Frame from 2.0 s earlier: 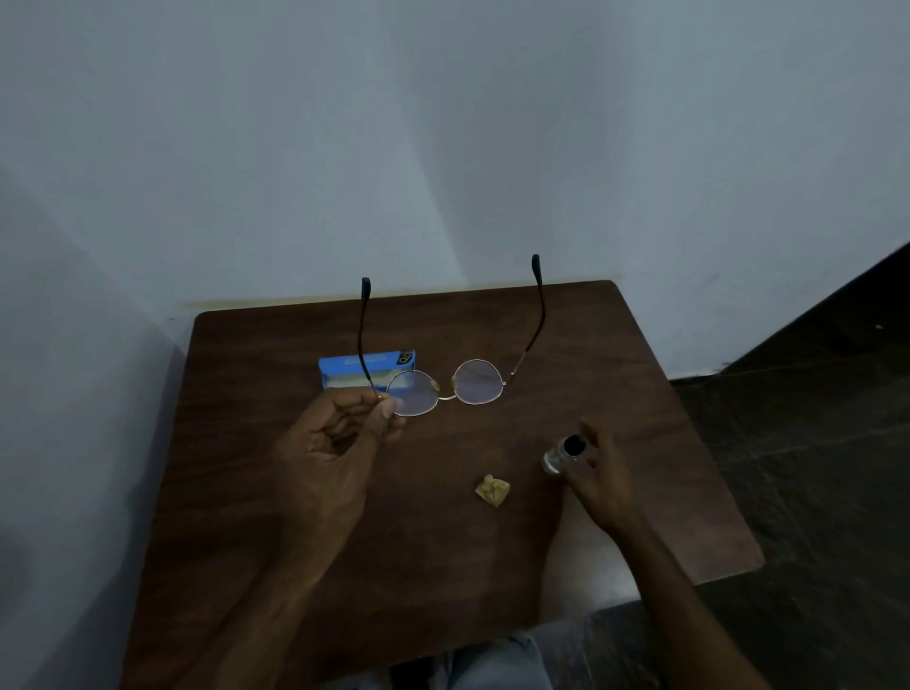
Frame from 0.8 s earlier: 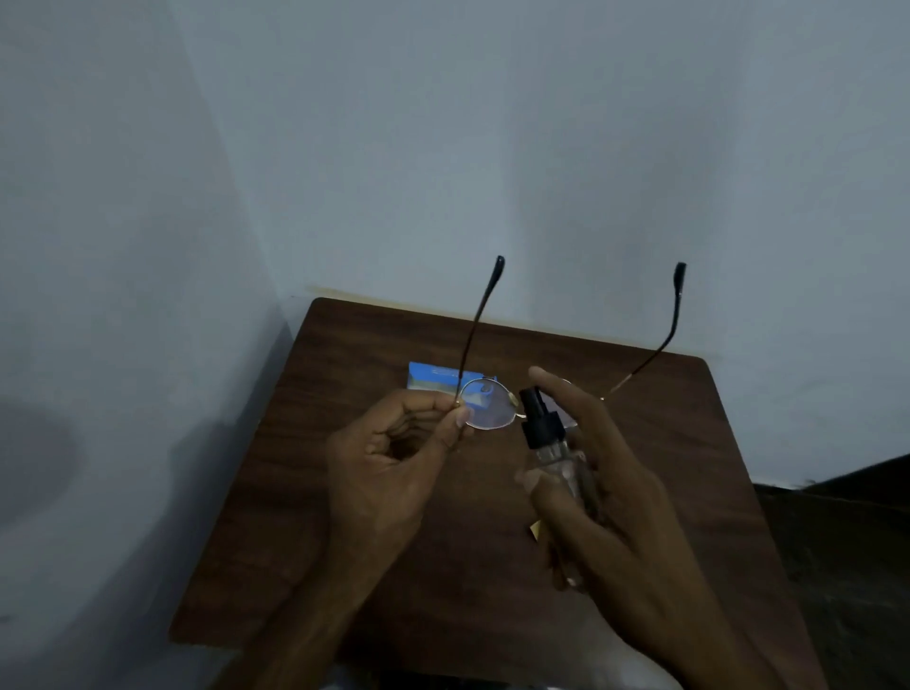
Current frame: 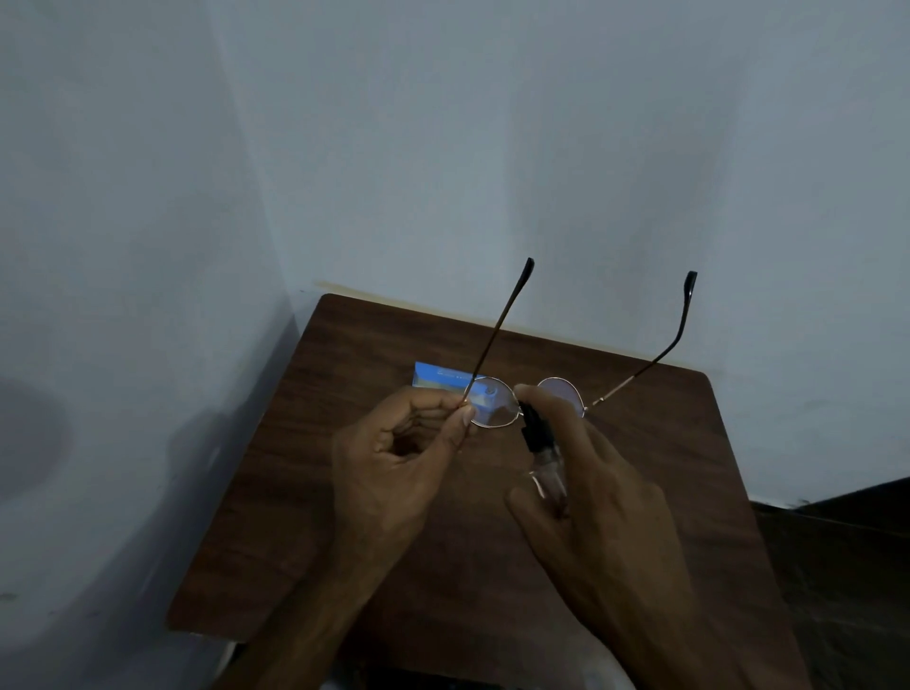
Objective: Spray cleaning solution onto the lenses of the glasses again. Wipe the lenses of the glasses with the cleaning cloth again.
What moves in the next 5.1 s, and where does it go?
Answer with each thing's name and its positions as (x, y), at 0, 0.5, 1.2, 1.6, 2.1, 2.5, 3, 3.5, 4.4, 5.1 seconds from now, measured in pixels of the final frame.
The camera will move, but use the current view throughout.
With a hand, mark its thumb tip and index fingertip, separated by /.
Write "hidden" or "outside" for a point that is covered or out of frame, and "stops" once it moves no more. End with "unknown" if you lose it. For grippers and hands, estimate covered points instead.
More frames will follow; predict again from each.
round metal-framed glasses: (522, 411) (521, 410) (507, 410) (508, 409) (518, 414) (514, 422) (521, 454) (521, 449) (508, 434) (492, 426)
clear spray bottle with black nozzle: (549, 474) (557, 478) hidden hidden hidden (709, 521) (645, 527) (619, 520) stops
small yellow cleaning cloth: (544, 538) (544, 538) (544, 538) (544, 538) (544, 538) (544, 538) (544, 538) (544, 538) (561, 437) (507, 407)
left hand: (464, 418)/(455, 398) (463, 419)/(455, 398) (443, 415)/(437, 397) (446, 414)/(438, 394) (457, 416)/(450, 397) (457, 425)/(451, 405) (464, 452)/(460, 435) (462, 448)/(465, 430) (446, 431)/(442, 412) (433, 436)/(424, 420)
right hand: (509, 499)/(507, 405) (506, 500)/(506, 406) (557, 480)/(564, 391) (558, 491)/(569, 406) (568, 492)/(580, 405) (582, 487)/(616, 429) (597, 515)/(626, 504) (582, 567)/(609, 556) (558, 450)/(570, 425) (511, 427)/(509, 411)

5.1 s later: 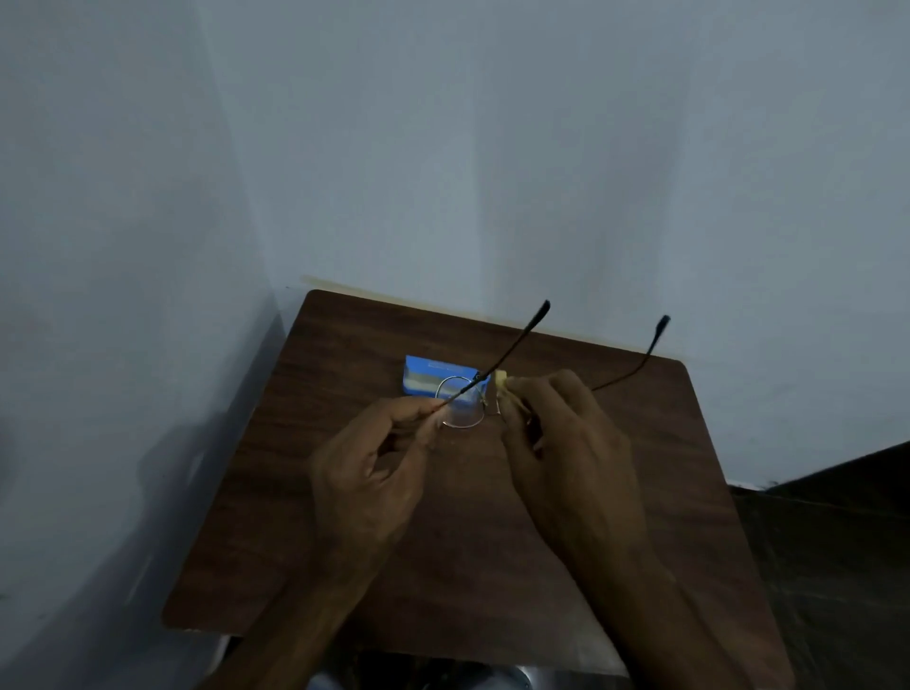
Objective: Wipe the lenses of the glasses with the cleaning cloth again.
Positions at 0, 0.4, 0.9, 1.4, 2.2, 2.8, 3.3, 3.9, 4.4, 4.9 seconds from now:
round metal-framed glasses: (492, 407) (491, 409) (491, 403) (474, 395) (479, 402) (486, 394) (498, 403) (488, 388) (493, 387) (507, 391)
small yellow cleaning cloth: (506, 388) (510, 378) (523, 370) (490, 379) (512, 357) (522, 375) (507, 388) (496, 388) (514, 375) (471, 384)
left hand: (436, 419)/(427, 403) (429, 410)/(426, 397) (440, 413)/(431, 398) (427, 413)/(416, 394) (436, 418)/(423, 400) (443, 410)/(432, 397) (456, 417)/(441, 404) (452, 403)/(439, 395) (450, 403)/(439, 392) (462, 412)/(452, 394)
right hand: (510, 408)/(507, 393) (512, 401)/(519, 382) (520, 401)/(527, 381) (499, 422)/(495, 386) (531, 416)/(521, 360) (524, 409)/(525, 395) (511, 422)/(509, 407) (491, 414)/(495, 407) (525, 399)/(529, 383) (474, 411)/(475, 402)

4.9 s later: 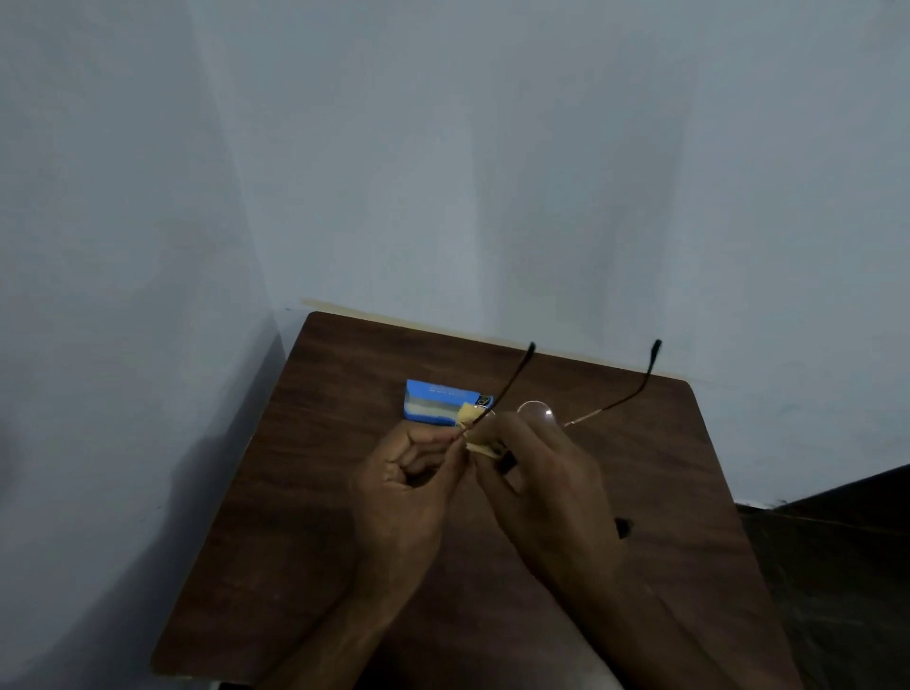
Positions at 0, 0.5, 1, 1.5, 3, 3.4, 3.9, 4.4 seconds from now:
round metal-framed glasses: (512, 430) (510, 414) (524, 431) (536, 444) (570, 463) (578, 466) (563, 456) (560, 459)
small yellow cleaning cloth: (475, 425) (492, 419) (499, 417) (502, 441) (533, 447) (540, 440) (528, 459) (556, 458)
left hand: (466, 451)/(456, 432) (470, 448)/(458, 428) (475, 453)/(466, 439) (478, 452)/(470, 433) (514, 483)/(504, 470) (518, 479)/(508, 463) (504, 471)/(494, 453) (515, 470)/(498, 448)
right hand: (479, 452)/(479, 444) (486, 445)/(491, 435) (500, 423)/(501, 417) (497, 446)/(504, 438) (533, 462)/(538, 452) (539, 455)/(547, 442) (519, 483)/(523, 447) (551, 479)/(557, 467)

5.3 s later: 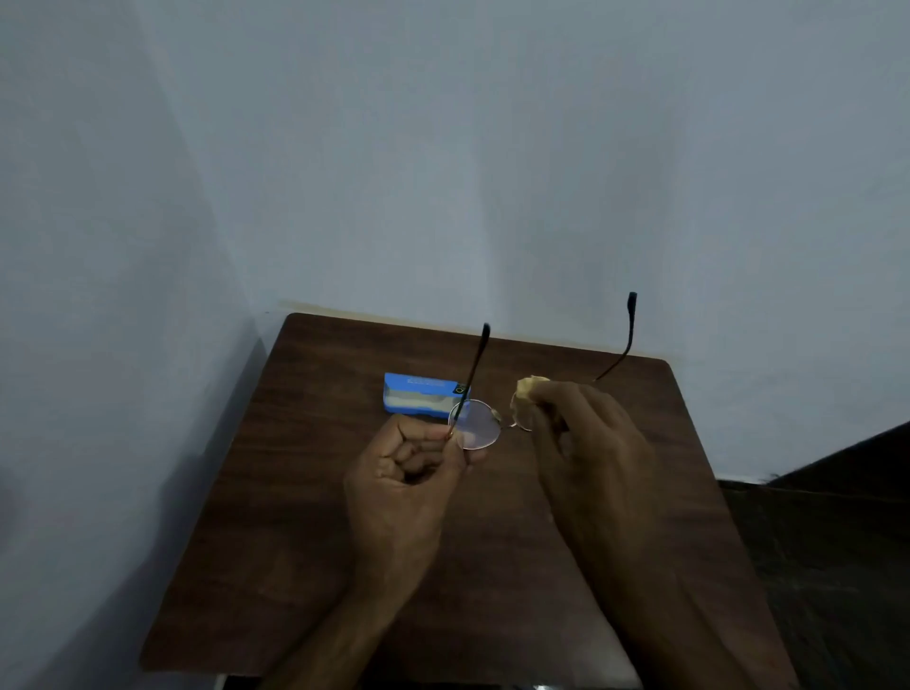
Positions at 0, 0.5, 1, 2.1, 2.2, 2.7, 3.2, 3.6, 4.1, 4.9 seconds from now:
round metal-framed glasses: (506, 423) (498, 422) (500, 424) (480, 409) (476, 406) (472, 392) (479, 395) (494, 409) (513, 419) (509, 432)
small yellow cleaning cloth: (529, 388) (511, 402) (520, 405) (510, 391) (488, 394) (441, 427) (440, 396) (451, 410) (478, 411) (492, 457)
left hand: (462, 442)/(450, 431) (455, 433)/(442, 424) (458, 439)/(446, 430) (437, 429)/(430, 422) (435, 424)/(430, 416) (433, 427)/(423, 412) (444, 436)/(437, 427) (455, 445)/(451, 436) (467, 456)/(465, 445) (468, 459)/(464, 448)
right hand: (537, 409)/(538, 398) (521, 441)/(525, 423) (529, 425)/(528, 416) (515, 424)/(509, 408) (482, 426)/(484, 418) (443, 431)/(445, 423) (454, 396)/(447, 391) (454, 415)/(446, 407) (477, 416)/(472, 409) (480, 458)/(483, 454)

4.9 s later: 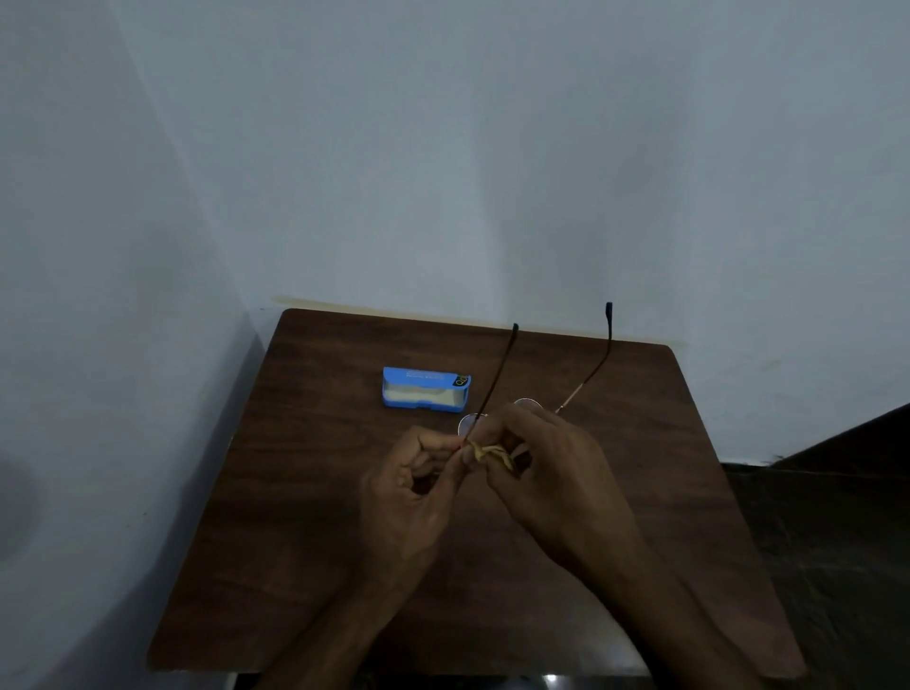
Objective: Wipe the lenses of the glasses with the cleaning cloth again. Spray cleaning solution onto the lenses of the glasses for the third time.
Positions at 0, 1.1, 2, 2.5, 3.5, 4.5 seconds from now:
round metal-framed glasses: (508, 427) (498, 433) (496, 418) (484, 417) (422, 376) (395, 372)
clear spray bottle with black nozzle: (582, 500) (582, 500) (582, 500) (582, 500) (565, 456) (504, 457)
small yellow cleaning cloth: (491, 454) (541, 524) (559, 535) stops
left hand: (467, 455)/(462, 444) (439, 438)/(441, 432) (490, 439)/(493, 422) (485, 429)/(489, 422) (425, 386)/(428, 379) (397, 382)/(401, 375)
right hand: (478, 455)/(481, 451) (537, 525)/(544, 514) (561, 426)/(555, 430) (606, 440)/(612, 416) (552, 440)/(545, 408) (511, 408)/(522, 362)

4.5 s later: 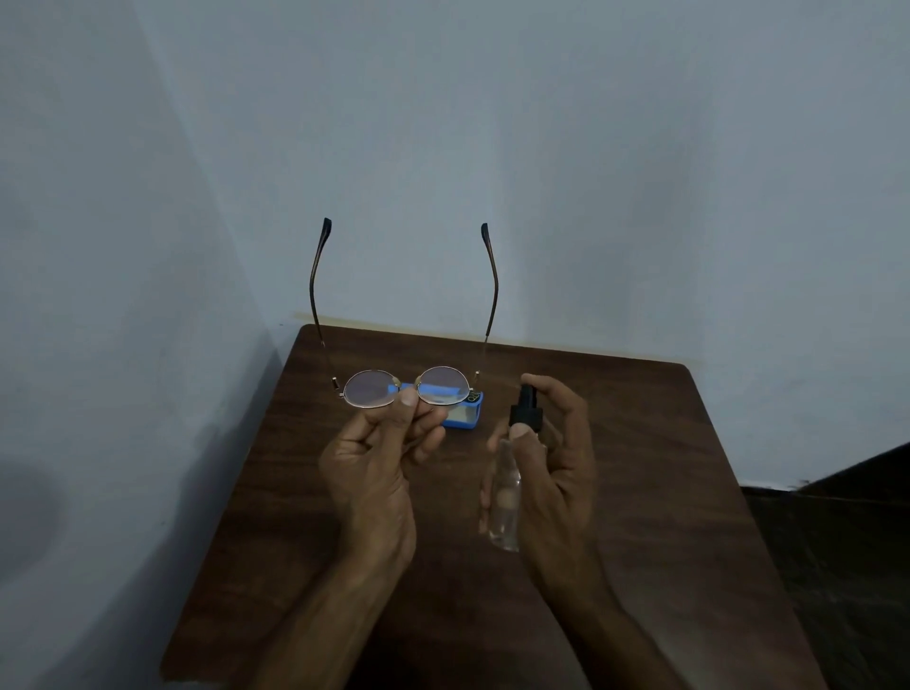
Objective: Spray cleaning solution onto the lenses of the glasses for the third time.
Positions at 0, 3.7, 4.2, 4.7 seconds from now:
clear spray bottle with black nozzle: (512, 474) (376, 397) (405, 461) (514, 491)
right hand: (520, 426)/(530, 380) (408, 347)/(402, 301) (408, 412)/(403, 383) (523, 459)/(527, 425)

